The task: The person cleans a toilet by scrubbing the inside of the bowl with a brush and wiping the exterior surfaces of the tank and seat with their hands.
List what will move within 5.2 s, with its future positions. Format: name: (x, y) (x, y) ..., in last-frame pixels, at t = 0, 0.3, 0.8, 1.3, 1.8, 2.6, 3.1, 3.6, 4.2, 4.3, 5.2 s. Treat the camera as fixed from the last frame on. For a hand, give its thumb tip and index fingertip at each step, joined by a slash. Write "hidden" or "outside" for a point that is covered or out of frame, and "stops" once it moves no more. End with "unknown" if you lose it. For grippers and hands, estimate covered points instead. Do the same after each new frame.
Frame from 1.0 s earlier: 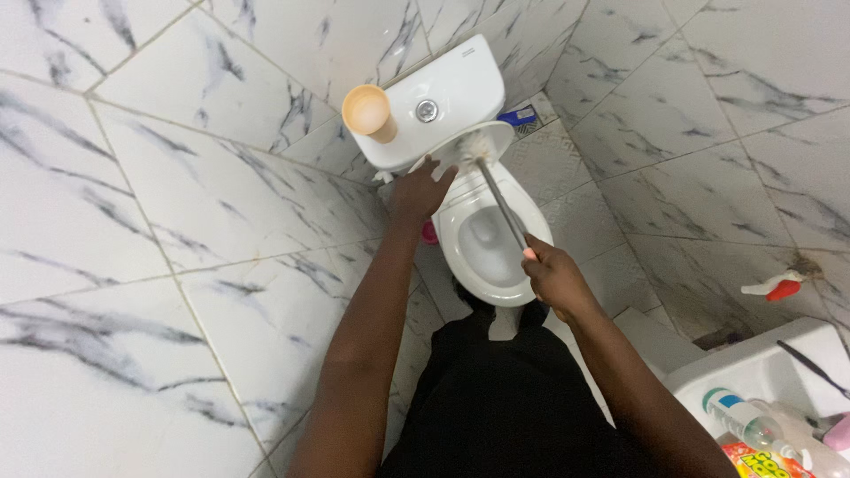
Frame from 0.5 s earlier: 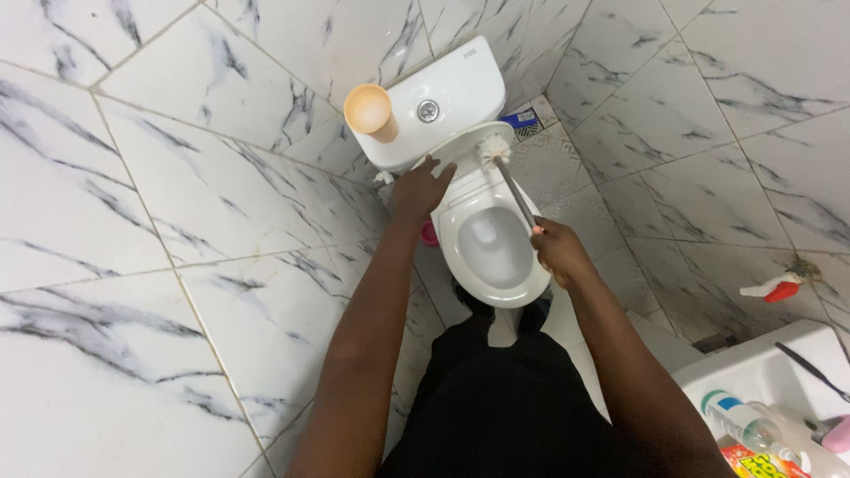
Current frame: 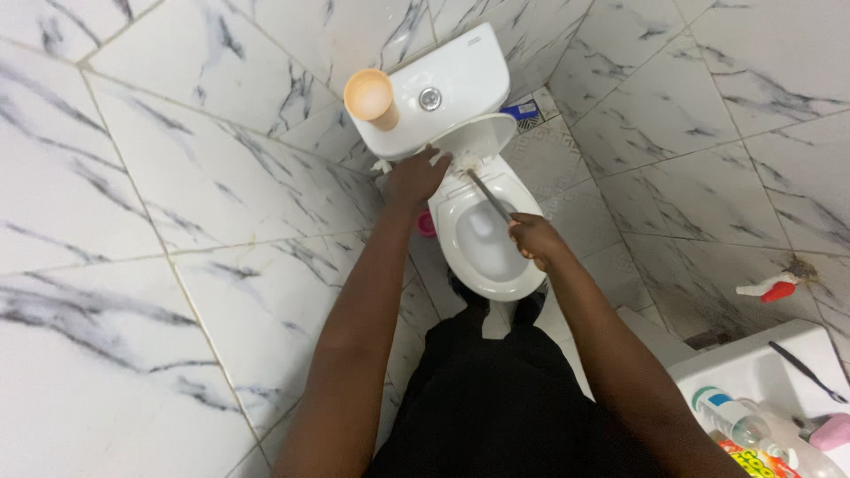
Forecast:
toilet brush with white bristles and metal handle: (490, 197) (519, 181) (469, 206) (478, 203) (530, 222) (555, 214) (549, 245) (545, 285) (542, 310) (541, 309) (523, 275)
white toilet lid: (470, 141) (471, 140) (472, 144) (475, 141) (462, 153) (460, 164) (475, 202) (493, 229) (494, 241) stops
left hand: (450, 156)/(437, 151) (449, 158)/(438, 151) (441, 157)/(437, 148) (454, 154)/(436, 143) (454, 168)/(432, 146) (429, 168)/(420, 161) (448, 227)/(445, 224) (487, 285)/(473, 281) (494, 299)/(478, 295) (493, 299)/(477, 294) (470, 252)/(446, 243)
right hand: (511, 234)/(505, 230) (535, 223)/(530, 212) (488, 228)/(486, 221) (498, 235)/(498, 225) (569, 273)/(565, 255) (601, 292)/(598, 258) (599, 316)/(593, 285) (591, 340)/(586, 316) (576, 355)/(577, 335) (571, 353)/(570, 331) (549, 326)/(548, 298)

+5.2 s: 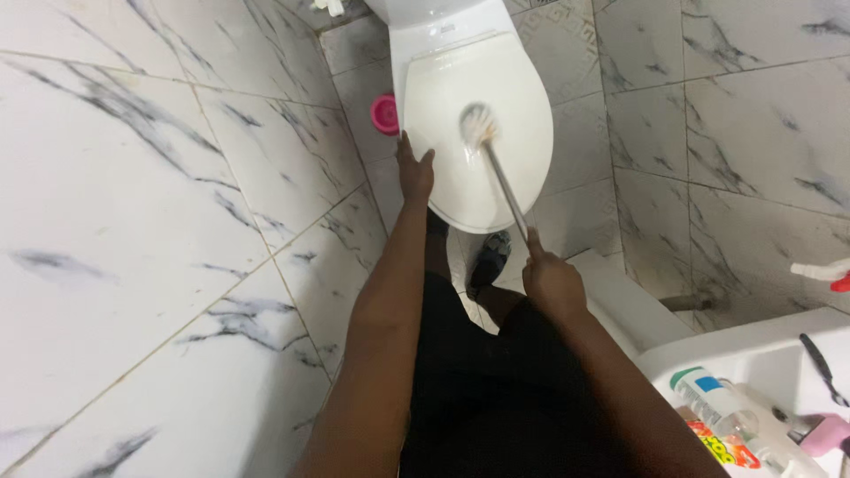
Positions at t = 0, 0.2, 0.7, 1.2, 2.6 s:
toilet brush with white bristles and metal handle: (506, 189) (515, 167) (527, 200) (534, 181) (509, 119)
white toilet lid: (477, 133) (476, 131) (497, 142) stops
left hand: (432, 151)/(401, 132) (434, 183)/(404, 163) (422, 244)/(406, 220) (398, 261)/(409, 228) (376, 272)/(396, 227)
right hand: (528, 264)/(535, 226) (540, 240)/(547, 202) (555, 261)/(555, 225) (564, 252)/(561, 211) (575, 156)/(549, 121)

